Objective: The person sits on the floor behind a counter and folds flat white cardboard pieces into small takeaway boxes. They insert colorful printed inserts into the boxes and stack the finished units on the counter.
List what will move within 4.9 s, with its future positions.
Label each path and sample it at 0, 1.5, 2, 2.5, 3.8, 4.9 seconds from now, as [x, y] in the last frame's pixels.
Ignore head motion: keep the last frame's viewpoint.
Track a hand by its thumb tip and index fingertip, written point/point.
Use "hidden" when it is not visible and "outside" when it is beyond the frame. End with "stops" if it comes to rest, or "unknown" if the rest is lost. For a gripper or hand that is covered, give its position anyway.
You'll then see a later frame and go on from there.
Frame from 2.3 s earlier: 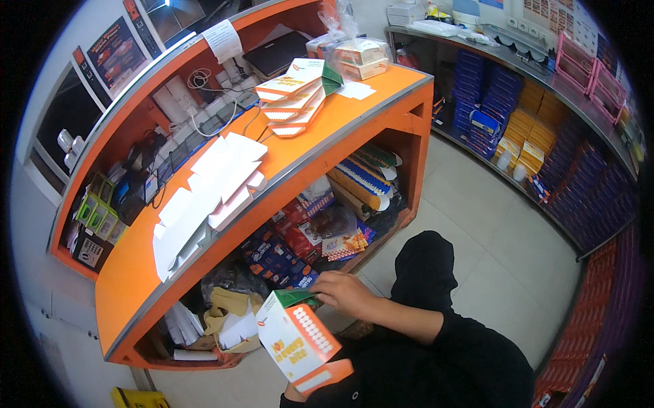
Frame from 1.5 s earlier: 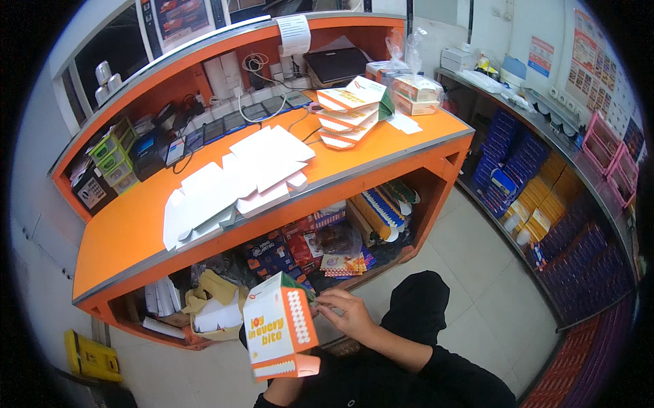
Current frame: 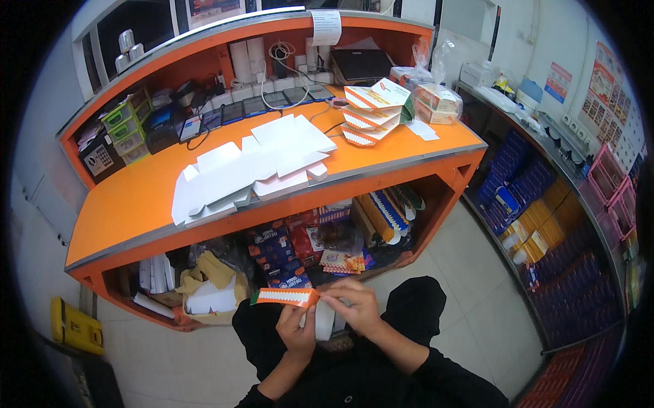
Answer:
printed takeaway box: [301, 306] [323, 287] [309, 314] [305, 314] [280, 310] [275, 311]
left hand: [313, 308]/[311, 300] [323, 306]/[317, 303] [318, 298]/[315, 296] [319, 304]/[315, 295] [319, 320]/[318, 318] [306, 307]/[306, 299]
right hand: [324, 300]/[323, 294] [342, 289]/[341, 283] [325, 297]/[326, 292] [324, 300]/[322, 294] [324, 315]/[316, 307] [322, 317]/[310, 302]

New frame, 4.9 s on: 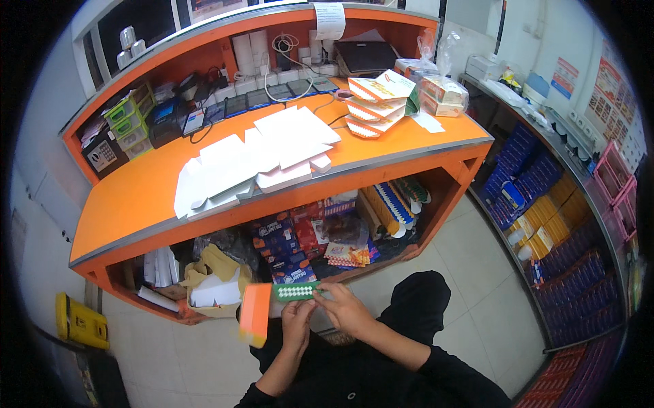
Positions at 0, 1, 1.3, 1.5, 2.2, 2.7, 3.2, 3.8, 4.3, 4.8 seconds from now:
printed takeaway box: [278, 304] [316, 318] [318, 265] [309, 274] [467, 68] [406, 68] [395, 112] [388, 115] [384, 96] [390, 90]
stack of folded takeaway boxes: [379, 104] [379, 104] [379, 104] [379, 104] [389, 95] [383, 113] [391, 146] [390, 143] [380, 128] [383, 123]
left hand: [310, 300]/[309, 292] [308, 287]/[304, 288] [276, 290]/[265, 258] [269, 290]/[263, 266] [396, 123]/[384, 87] [387, 126]/[366, 110] [392, 147]/[368, 129] [401, 154]/[380, 130] [329, 157]/[312, 145] [294, 117]/[288, 120]
right hand: [325, 310]/[313, 296] [338, 295]/[333, 292] [360, 270]/[355, 268] [337, 283]/[328, 276] [471, 101]/[475, 92] [422, 96]/[414, 75] [419, 126]/[405, 117] [391, 94]/[394, 75] [380, 91]/[389, 78] [300, 170]/[303, 158]

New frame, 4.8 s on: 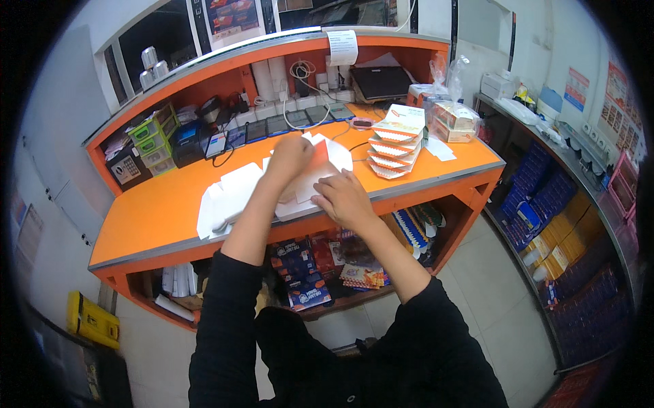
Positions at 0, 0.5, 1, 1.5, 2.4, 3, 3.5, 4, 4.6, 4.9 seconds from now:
printed takeaway box: [312, 173] [291, 246] [322, 289] [322, 305] [315, 298] [314, 301] [306, 308] [301, 322] [292, 338] [290, 320]
left hand: [309, 148]/[304, 150] [313, 271]/[313, 251] [322, 296]/[320, 292] [338, 307]/[335, 297] [352, 328]/[347, 294] [340, 306]/[340, 296] [329, 306]/[324, 293] [338, 349]/[342, 320] [319, 318]/[310, 306] [326, 320]/[313, 306]
right hand: [315, 199]/[318, 187] [319, 265]/[318, 228] [356, 291]/[356, 283] [343, 301]/[342, 295] [350, 298]/[357, 271] [348, 302]/[350, 294] [342, 315]/[331, 305] [359, 322]/[346, 296] [340, 326]/[328, 316] [350, 311]/[350, 302]

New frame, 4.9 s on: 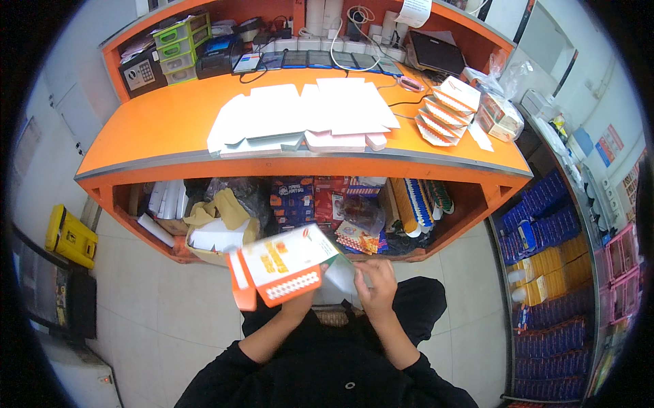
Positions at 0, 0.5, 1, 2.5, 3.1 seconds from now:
printed takeaway box: [289, 267] [296, 287] [291, 279] [304, 287] [301, 257]
left hand: [324, 275]/[314, 257] [324, 285]/[316, 267] [330, 278]/[316, 256] [324, 288]/[318, 268] [328, 280]/[326, 275]
right hand: [354, 272]/[358, 261] [345, 276]/[347, 269] [330, 282]/[341, 250] [348, 274]/[350, 268] [336, 284]/[344, 252]

